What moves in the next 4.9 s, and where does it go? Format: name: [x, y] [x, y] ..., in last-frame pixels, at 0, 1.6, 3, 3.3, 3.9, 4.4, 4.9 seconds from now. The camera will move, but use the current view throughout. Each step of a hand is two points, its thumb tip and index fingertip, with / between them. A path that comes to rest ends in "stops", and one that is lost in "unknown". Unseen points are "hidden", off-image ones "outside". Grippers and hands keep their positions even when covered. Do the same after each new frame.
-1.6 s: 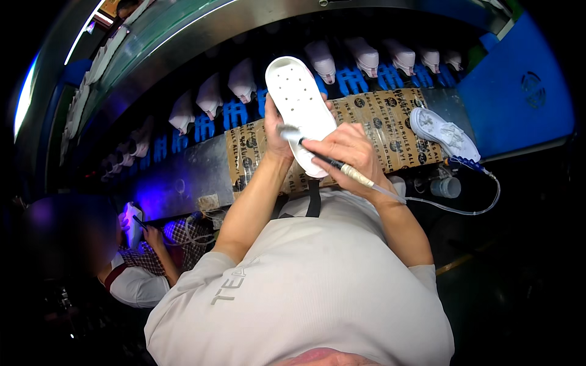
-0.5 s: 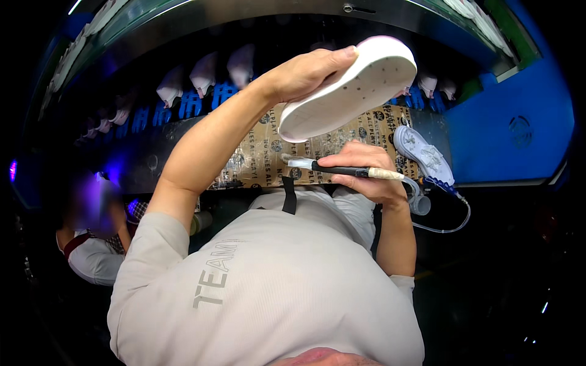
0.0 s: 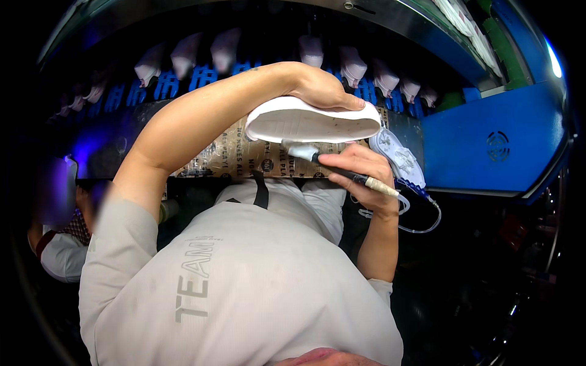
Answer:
glue brush with black handle and tube: [341, 170] [337, 139] [333, 141] [334, 140] [351, 139] [287, 138] [283, 149]
white shoe sole with pink trim: [313, 122] [336, 13] outside stops
white shoe sole with pink trim: hidden hidden outside outside [218, 73] [270, 127] [257, 97]
left hand: [370, 110]/[342, 109] outside outside outside [198, 52]/[227, 38] [245, 93]/[280, 94] [232, 61]/[276, 65]
right hand: [327, 175]/[320, 157] [337, 144]/[338, 135] [331, 145]/[333, 136] [332, 143]/[333, 134] [355, 142]/[351, 132] [282, 140]/[279, 121] [274, 156]/[269, 138]

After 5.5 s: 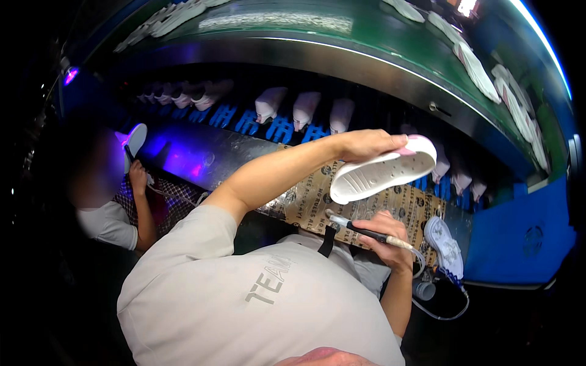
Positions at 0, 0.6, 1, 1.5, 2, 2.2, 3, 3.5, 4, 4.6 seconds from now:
glue brush with black handle and tube: [368, 232] [391, 221] [401, 232] [414, 239] [413, 233] [403, 227] [387, 229] [393, 224] [397, 218] [417, 224]
white shoe sole with pink trim: [385, 170] [363, 184] [353, 178] [361, 163] [452, 53] stops
white shoe sole with pink trim: outside outside outside outside outside outside outside [319, 0] [347, 16] [360, 168]
left hand: [406, 139]/[404, 158] [411, 178]/[391, 180] [403, 172]/[381, 173] [410, 138]/[394, 148] [364, 18]/[358, 12] [343, 12]/[341, 8] outside outside [346, 14]/[328, 3] [351, 135]/[380, 140]
right hand: [360, 234]/[359, 218] [379, 227]/[381, 211] [389, 231]/[390, 215] [403, 239]/[409, 224] [406, 232]/[414, 220] [397, 227]/[403, 216] [383, 230]/[389, 220] [389, 225]/[393, 216] [394, 216]/[396, 208] [414, 223]/[416, 215]

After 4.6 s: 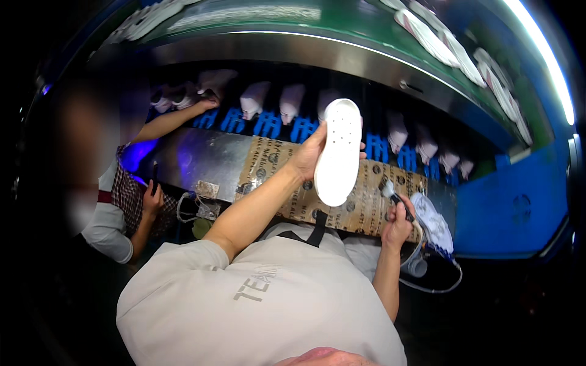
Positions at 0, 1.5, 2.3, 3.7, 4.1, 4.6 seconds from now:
glue brush with black handle and tube: [401, 205] [350, 196] [362, 205] [390, 216] [382, 211] [386, 207]
white shoe sole with pink trim: [339, 152] [348, 116] [354, 160] [423, 33] stops
white shoe sole with pink trim: hidden hidden hidden [160, 27] [168, 23] [181, 28]
left hand: [328, 121]/[357, 124] [331, 81]/[372, 101] [394, 148]/[377, 153] outside [165, 34]/[162, 31] [180, 27]/[170, 30]
right hand: [398, 204]/[400, 196] [340, 200]/[341, 182] [359, 207]/[353, 191] [381, 220]/[388, 208] [374, 216]/[379, 204] [376, 211]/[382, 198]

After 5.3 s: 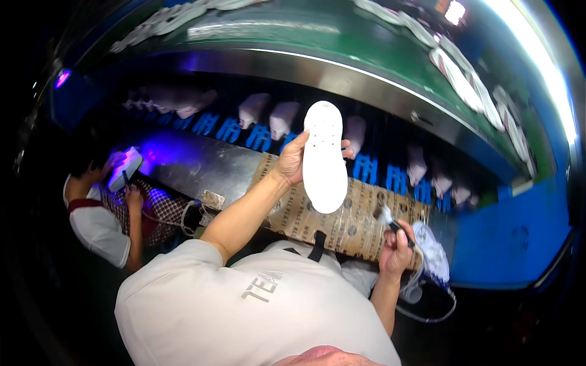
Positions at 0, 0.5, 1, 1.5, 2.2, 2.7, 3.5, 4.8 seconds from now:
glue brush with black handle and tube: [401, 233] [362, 214] [357, 225] [356, 227] [381, 229] [395, 236] [415, 239] [372, 226]
white shoe sole with pink trim: [324, 157] [347, 197] [349, 176] [367, 154] [362, 193] [349, 186] [426, 61] [426, 61]
left hand: [309, 127]/[336, 128] [335, 164]/[363, 174] [337, 140]/[369, 151] [364, 115]/[391, 138] [406, 188]/[387, 190] [398, 183]/[377, 180] [390, 19]/[384, 26] [267, 13]/[271, 9]
right hand: [400, 231]/[399, 220] [356, 213]/[360, 199] [348, 223]/[350, 207] [348, 232]/[348, 215] [367, 238]/[366, 223] [379, 243]/[379, 227] [405, 239]/[412, 225] [367, 227]/[370, 219]

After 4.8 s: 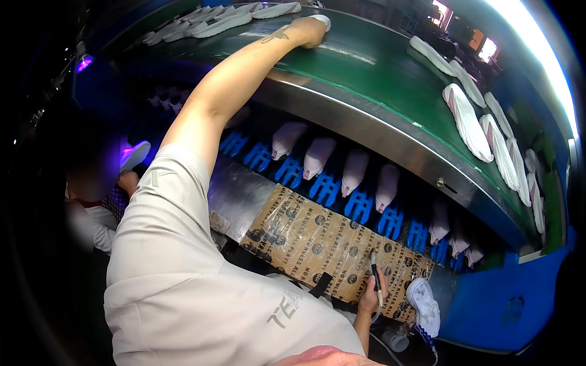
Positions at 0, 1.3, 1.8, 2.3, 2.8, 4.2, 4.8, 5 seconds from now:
glue brush with black handle and tube: [376, 277] [387, 267] [358, 277] [348, 286] [360, 290] [394, 298] [413, 301] [412, 303]
white shoe sole with pink trim: [317, 24] [344, 230] [341, 228] [348, 204] [365, 185] [363, 225] [362, 226] [437, 131]
left hand: [311, 38]/[315, 34] [343, 211]/[373, 227] [348, 210]/[377, 227] [352, 189]/[387, 211] [377, 171]/[414, 206] [412, 246]/[390, 237] [395, 220]/[390, 227] [457, 108]/[468, 130]
right hand: [371, 278]/[376, 269] [379, 266]/[386, 255] [355, 272]/[359, 260] [339, 283]/[342, 271] [347, 293]/[350, 279] [378, 298]/[381, 286] [406, 301]/[414, 290] [407, 301]/[416, 290]

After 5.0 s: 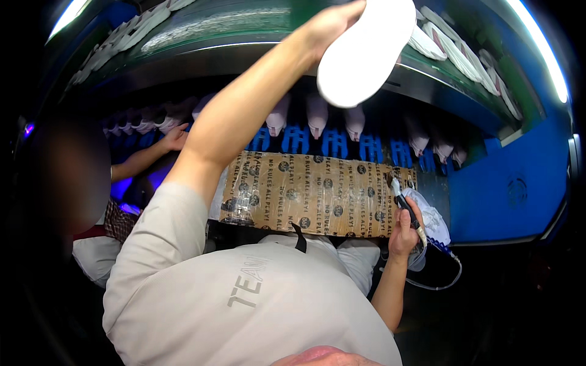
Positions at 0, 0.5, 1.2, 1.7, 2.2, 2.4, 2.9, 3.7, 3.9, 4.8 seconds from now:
glue brush with black handle and tube: [407, 210] [368, 206] [355, 207] [361, 200] [380, 198] [364, 187] [330, 202] [343, 222] [352, 219] [372, 222]
white shoe sole with pink trim: [368, 48] [408, 31] [408, 31] [408, 31] [408, 31] hidden hidden hidden hidden hidden
white shoe sole with pink trim: hidden hidden [146, 40] [148, 31] [298, 149] [315, 173] [315, 173] [321, 134] [338, 125] [339, 173]
left hand: [361, 9]/[384, 26] [195, 23]/[188, 22] [147, 39]/[146, 40] [141, 39]/[130, 34] [276, 131]/[306, 118] [289, 145]/[325, 147] [295, 143]/[329, 146] [296, 96]/[348, 107] [317, 85]/[363, 106] [382, 159]/[365, 164]
right hand: [402, 210]/[406, 197] [362, 210]/[363, 200] [349, 208]/[350, 197] [356, 200]/[357, 192] [376, 201]/[375, 187] [353, 187]/[354, 173] [320, 204]/[316, 189] [326, 231]/[323, 214] [335, 227]/[331, 211] [362, 224]/[358, 208]

